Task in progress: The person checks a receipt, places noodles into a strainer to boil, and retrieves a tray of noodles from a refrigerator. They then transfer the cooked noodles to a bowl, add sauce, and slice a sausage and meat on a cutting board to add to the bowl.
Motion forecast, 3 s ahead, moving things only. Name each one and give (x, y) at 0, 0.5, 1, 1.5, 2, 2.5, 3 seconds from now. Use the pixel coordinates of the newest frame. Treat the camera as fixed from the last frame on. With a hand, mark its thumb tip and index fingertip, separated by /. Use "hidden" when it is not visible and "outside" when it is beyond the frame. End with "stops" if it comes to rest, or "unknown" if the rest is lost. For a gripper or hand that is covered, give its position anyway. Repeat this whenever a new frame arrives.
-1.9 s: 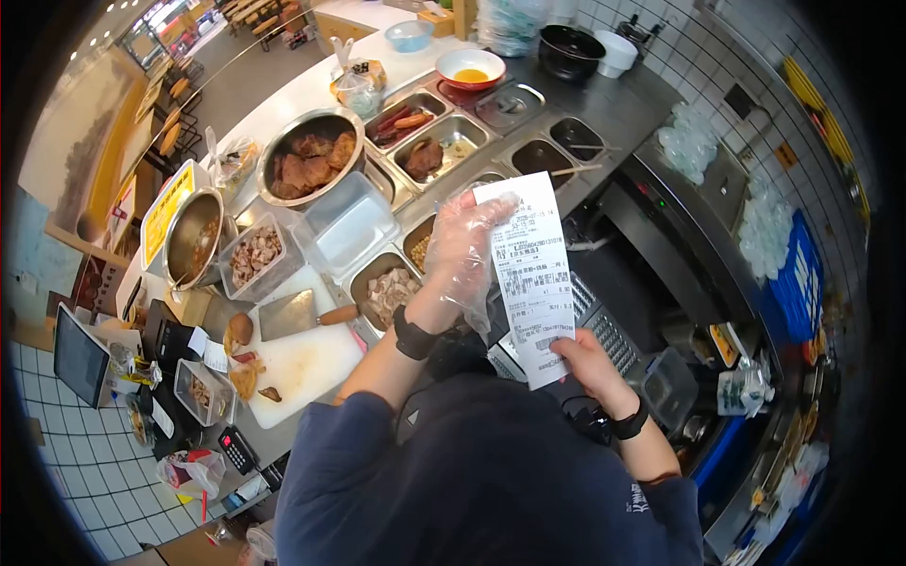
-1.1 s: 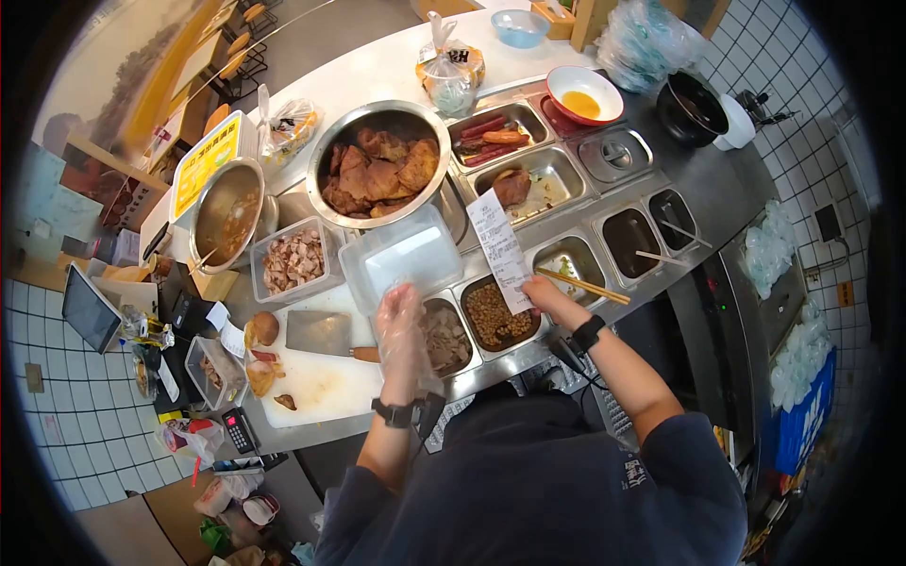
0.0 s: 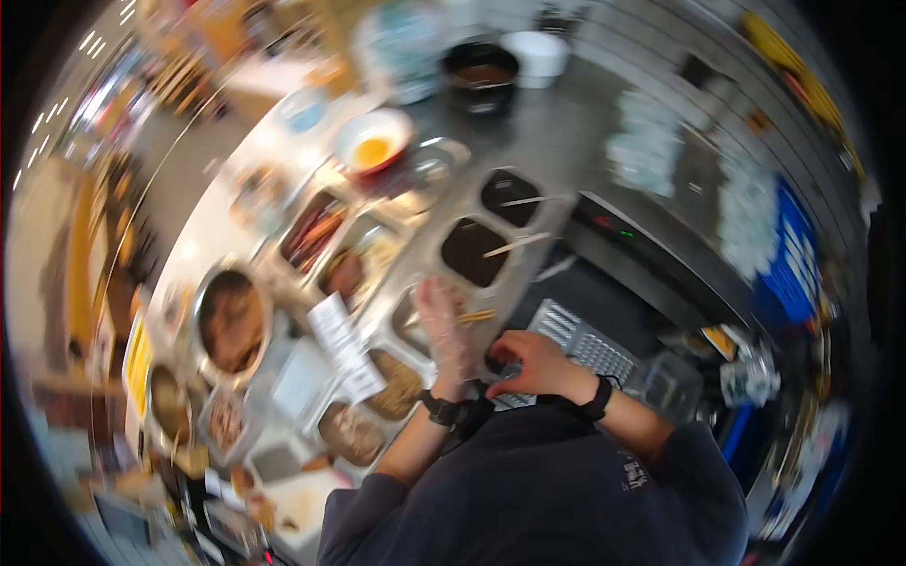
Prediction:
rectangular steel lid: (698, 184) (698, 184) (697, 184) (695, 189) (640, 128) (565, 130) (564, 122)
left hand: (439, 289)/(431, 280) (716, 245)/(705, 224) (604, 153)/(601, 149) (575, 127)/(572, 128) (595, 152)/(591, 151) (508, 162)/(502, 165) (522, 89)/(518, 90)
right hand: (490, 391)/(497, 355) (707, 311)/(706, 314) (694, 191)/(696, 194) (702, 180)/(703, 188) (642, 113)/(652, 129) (568, 109)/(573, 119) (583, 3)/(587, 4)

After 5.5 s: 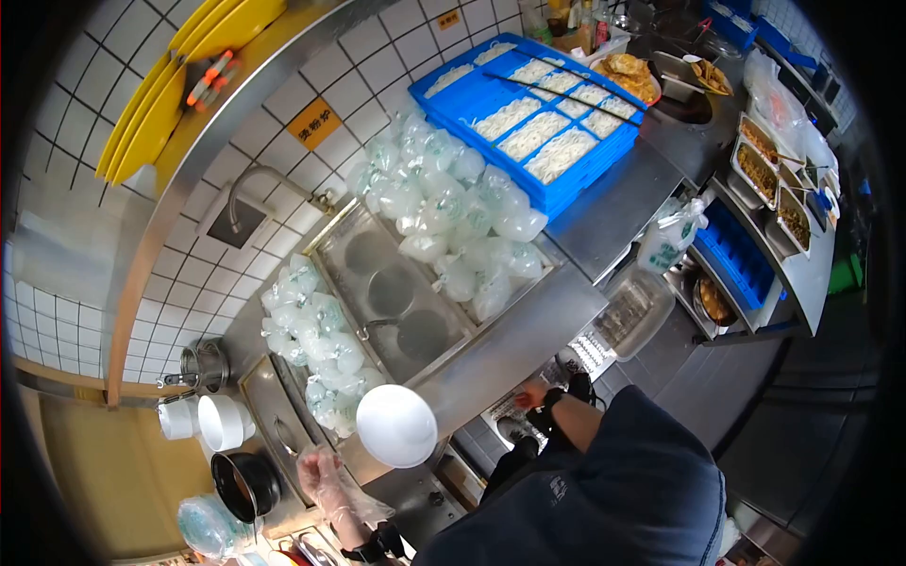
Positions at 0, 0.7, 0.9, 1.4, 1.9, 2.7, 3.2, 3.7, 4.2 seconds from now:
long black chopstick: (563, 96) (567, 82) (566, 49) (612, 65) (556, 146) (624, 132) (660, 129) (582, 131) (480, 201)
portion of long white noodles: (561, 154) (568, 147) (568, 141) (549, 128) (310, 214) (392, 291) stops
loose noodle strands: hidden hidden hidden hidden (554, 160) (554, 160) (548, 171) (490, 166) (399, 271)
left hand: (323, 452)/(321, 458) (591, 167)/(548, 133) (611, 158)/(571, 125) (567, 115)/(546, 95) (317, 198)/(294, 178) (516, 163)/(511, 156) (577, 191)/(552, 184) (490, 130)/(482, 148) (385, 248)/(375, 263)
right hand: (514, 381)/(512, 390) (609, 112)/(613, 107) (608, 105)/(612, 102) (626, 113)/(625, 116) (608, 235)/(605, 242) (657, 250)/(650, 252) (682, 232)/(676, 236) (635, 239)/(630, 240) (561, 294)/(559, 294)

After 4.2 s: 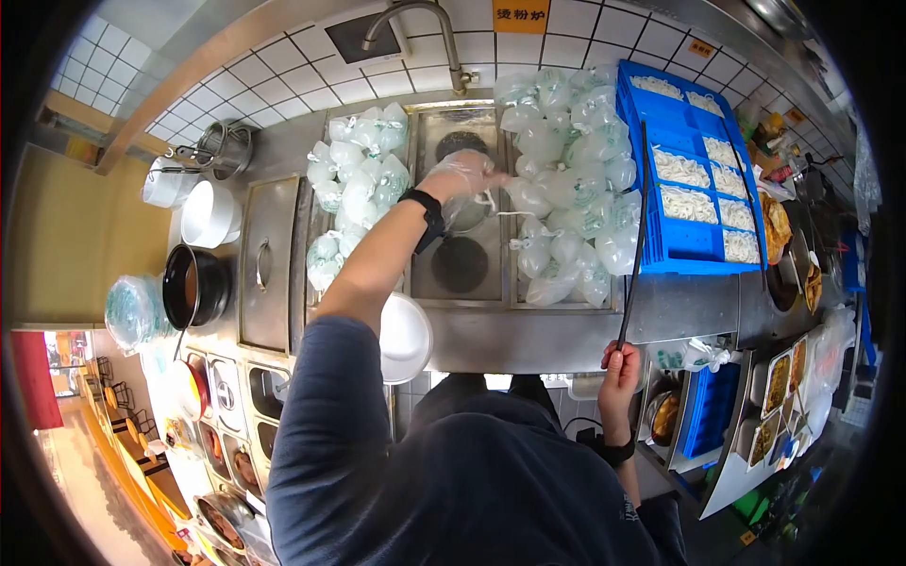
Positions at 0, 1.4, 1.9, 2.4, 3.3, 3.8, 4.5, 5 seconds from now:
metal noodle strainer: (464, 209) (463, 204) (447, 203) (454, 206) (469, 204) (490, 205) hidden hidden
long black chopstick: (638, 243) (539, 237) (488, 199) (479, 224) (537, 232) (627, 211) (711, 193) (711, 193)
portion of long white noodles: (464, 207) (464, 207) (451, 210) (455, 212) (467, 209) (495, 207) hidden hidden
left hand: (503, 178)/(481, 181) (456, 197)/(436, 192) (408, 233)/(411, 246) (409, 236)/(409, 240) (415, 228)/(421, 242) (421, 250)/(422, 231) (635, 332)/(617, 286) (741, 500)/(736, 465)
right hand: (615, 353)/(613, 351) (599, 301)/(593, 285) (525, 214)/(518, 207) (512, 233)/(512, 229) (587, 247)/(578, 243) (715, 236)/(715, 224) (621, 515)/(628, 512) outside

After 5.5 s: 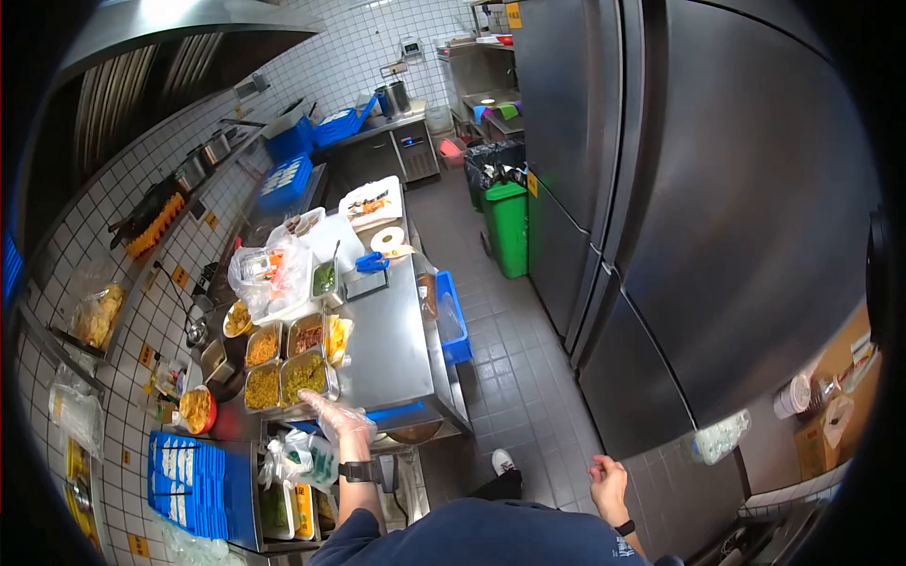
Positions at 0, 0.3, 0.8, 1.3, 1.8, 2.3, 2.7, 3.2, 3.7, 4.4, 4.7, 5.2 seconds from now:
left hand: (319, 413)/(313, 385) (391, 308)/(358, 314) (390, 305)/(363, 312) (385, 341)/(359, 363) (354, 486)/(352, 490) (335, 375)/(330, 380) (375, 243)/(371, 248) (348, 189)/(348, 197) (348, 152)/(350, 154) (312, 155)/(314, 159) (320, 128)/(323, 133) (330, 126)/(329, 129)
right hand: (593, 469)/(595, 459) (513, 369)/(518, 352) (459, 309)/(460, 310) (460, 351)/(466, 345) (462, 369)/(466, 364) (497, 304)/(500, 301) (505, 227)/(507, 225) (423, 162)/(424, 162) (415, 131)/(416, 131) (364, 114)/(364, 115) (357, 107)/(357, 108) (337, 104)/(336, 105)

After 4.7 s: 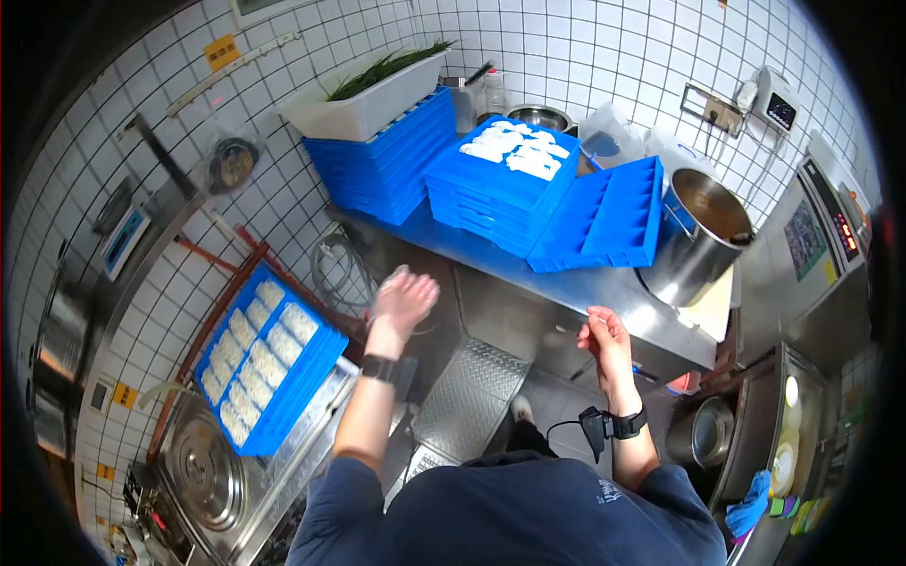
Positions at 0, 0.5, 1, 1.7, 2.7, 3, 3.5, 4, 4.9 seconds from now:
blue tray of noodle bundles: (504, 160) (504, 157) (484, 166) (434, 266) outside hidden hidden hidden hidden
left hand: (401, 271)/(414, 275) (483, 191)/(480, 195) (441, 208)/(440, 209) (404, 309)/(394, 299) unknown
right hand: (591, 316)/(586, 310) (538, 146)/(533, 147) (554, 112)/(559, 115) (469, 181)/(470, 187) outside outside unknown

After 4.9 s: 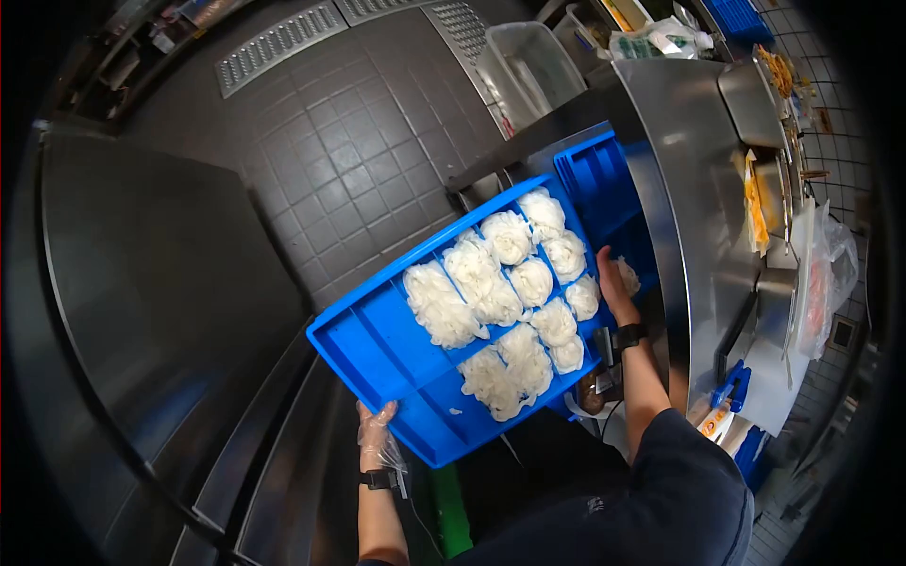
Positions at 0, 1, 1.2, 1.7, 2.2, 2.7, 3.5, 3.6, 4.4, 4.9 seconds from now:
blue tray of noodle bundles: (464, 318) (449, 333) (471, 324) (505, 276) (545, 235) (575, 233) hidden hidden hidden hidden
empty blue compartment tray: (602, 198) (535, 301) (548, 302) (571, 271) (587, 232) (585, 241) hidden hidden hidden hidden
small white noodle clump: (627, 276) (567, 385) (569, 379) (595, 346) hidden hidden hidden hidden hidden hidden
left hand: (405, 410)/(382, 392) (457, 362)/(447, 352) (483, 336)/(482, 337) (527, 295)/(515, 303) (568, 254)/(550, 267) (359, 261)/(366, 267) unknown
right hand: (610, 254)/(590, 267) (520, 389)/(528, 373) (521, 380)/(529, 365) (554, 341)/(569, 326) (590, 298)/(608, 289) (555, 305)/(596, 276) unknown

